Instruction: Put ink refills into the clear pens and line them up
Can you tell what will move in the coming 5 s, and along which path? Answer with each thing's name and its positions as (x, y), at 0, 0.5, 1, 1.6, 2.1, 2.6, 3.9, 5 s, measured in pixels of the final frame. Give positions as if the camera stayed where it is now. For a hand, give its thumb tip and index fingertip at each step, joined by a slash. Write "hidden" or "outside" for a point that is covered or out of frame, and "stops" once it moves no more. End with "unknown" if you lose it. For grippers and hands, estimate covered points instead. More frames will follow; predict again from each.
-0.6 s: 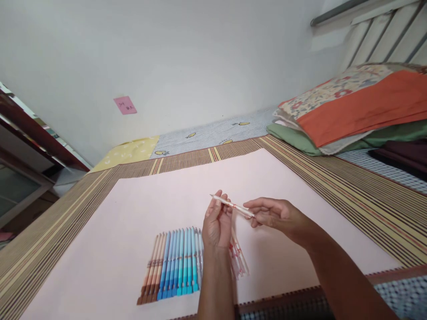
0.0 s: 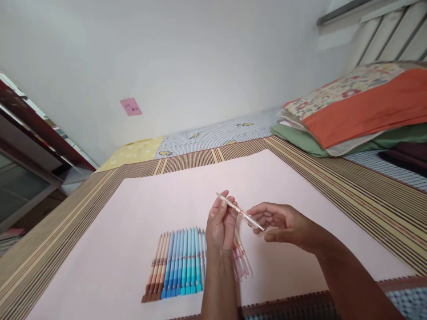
white pen with pink-orange pattern: (240, 212) (241, 214) (252, 222) (249, 240) (249, 245) (248, 246) stops
left hand: (227, 200)/(225, 193) (230, 201)/(230, 194) (238, 199)/(237, 198) (205, 202)/(205, 199) (207, 203)/(207, 200) (208, 203)/(208, 200) stops
right hand: (263, 238)/(248, 216) (262, 237)/(248, 220) (248, 225)/(253, 226) (254, 242)/(255, 245) (250, 243)/(248, 238) (249, 241)/(248, 241) (247, 234)/(238, 230) (246, 236)/(239, 228)

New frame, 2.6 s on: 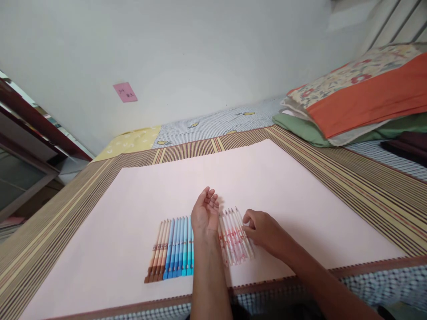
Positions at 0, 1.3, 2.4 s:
right hand: (247, 227)/(246, 227) (246, 221)/(237, 217) (244, 223)/(238, 215)

